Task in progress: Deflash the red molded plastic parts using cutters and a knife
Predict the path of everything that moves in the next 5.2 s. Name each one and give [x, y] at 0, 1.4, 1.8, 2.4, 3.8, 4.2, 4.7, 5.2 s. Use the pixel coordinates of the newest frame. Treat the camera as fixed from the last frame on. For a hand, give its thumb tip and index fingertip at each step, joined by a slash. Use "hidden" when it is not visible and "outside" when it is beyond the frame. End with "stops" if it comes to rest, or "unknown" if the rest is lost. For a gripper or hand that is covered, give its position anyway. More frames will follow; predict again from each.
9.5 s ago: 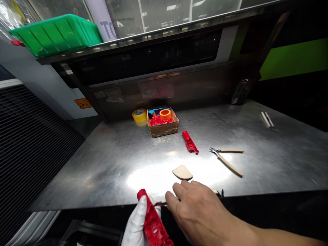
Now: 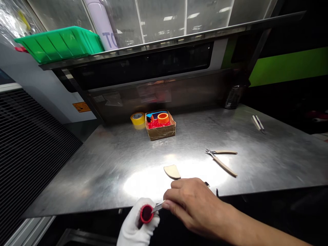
red molded plastic part: hidden hidden [141, 213] [155, 232] [140, 223] [141, 225] [144, 231] [145, 231]
slim metal craft knife: [161, 206] [158, 207] [155, 221] [164, 197] [176, 172] [172, 167] [156, 210] [164, 206]
right hand: [166, 205]/[174, 210] [164, 204]/[168, 210] [161, 220]/[165, 227] [155, 207]/[159, 214] [173, 175]/[176, 171] [170, 174]/[171, 168] [168, 209]/[166, 216] [169, 211]/[165, 216]

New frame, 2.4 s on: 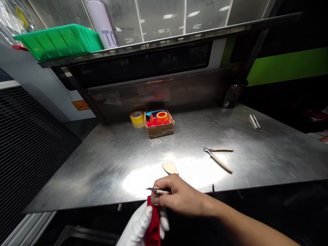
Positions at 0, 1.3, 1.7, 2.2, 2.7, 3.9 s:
red molded plastic part: [153, 224] [139, 217] [140, 218] [143, 223] [144, 224] [144, 222]
slim metal craft knife: [162, 191] [174, 169] [170, 163] [154, 204] [162, 200] [163, 192]
left hand: [153, 202]/[165, 215] [136, 195]/[147, 207] [136, 194]/[147, 207] [142, 194]/[146, 216] [143, 197]/[151, 206] [135, 194]/[144, 210]
right hand: [153, 201]/[157, 207] [171, 171]/[173, 167] [168, 170]/[169, 165] [165, 203]/[164, 209] [166, 204]/[162, 209] [165, 194]/[171, 199]

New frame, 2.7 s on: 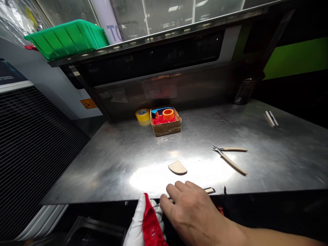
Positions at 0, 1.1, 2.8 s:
slim metal craft knife: [170, 200] [171, 192] [161, 207]
beige wedge-shaped pad: [177, 167] [177, 167] [152, 202]
left hand: [150, 196]/[159, 205] [142, 193]/[152, 209] [157, 199]/[165, 205]
right hand: [175, 205]/[170, 210] [174, 195]/[179, 200] [166, 224]/[159, 220]

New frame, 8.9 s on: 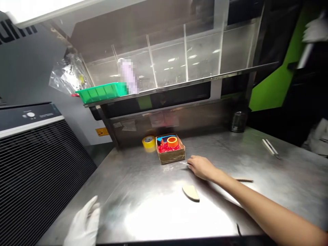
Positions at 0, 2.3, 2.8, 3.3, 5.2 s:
slim metal craft knife: [187, 164] [199, 165] [195, 166] [195, 167] [202, 171]
right hand: [188, 167]/[190, 165] [194, 166]/[192, 165] [191, 168]/[192, 164] [191, 168]/[192, 164] [218, 154]/[217, 150]

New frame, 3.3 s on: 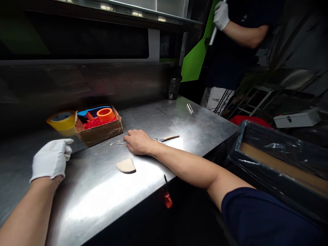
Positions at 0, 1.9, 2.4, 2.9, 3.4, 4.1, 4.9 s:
red molded plastic part: hidden [154, 119] [134, 151] [86, 226] [83, 237] [86, 244] outside
slim metal craft knife: [126, 143] [132, 145] stops
beige-handled flush cutters: [166, 140] [166, 140] [166, 140] [165, 145] [151, 185] outside outside
right hand: [126, 145]/[128, 141] [150, 123]/[151, 119] [145, 166]/[139, 149] [169, 148]/[169, 140] [156, 190]/[150, 189] outside/[119, 242] outside

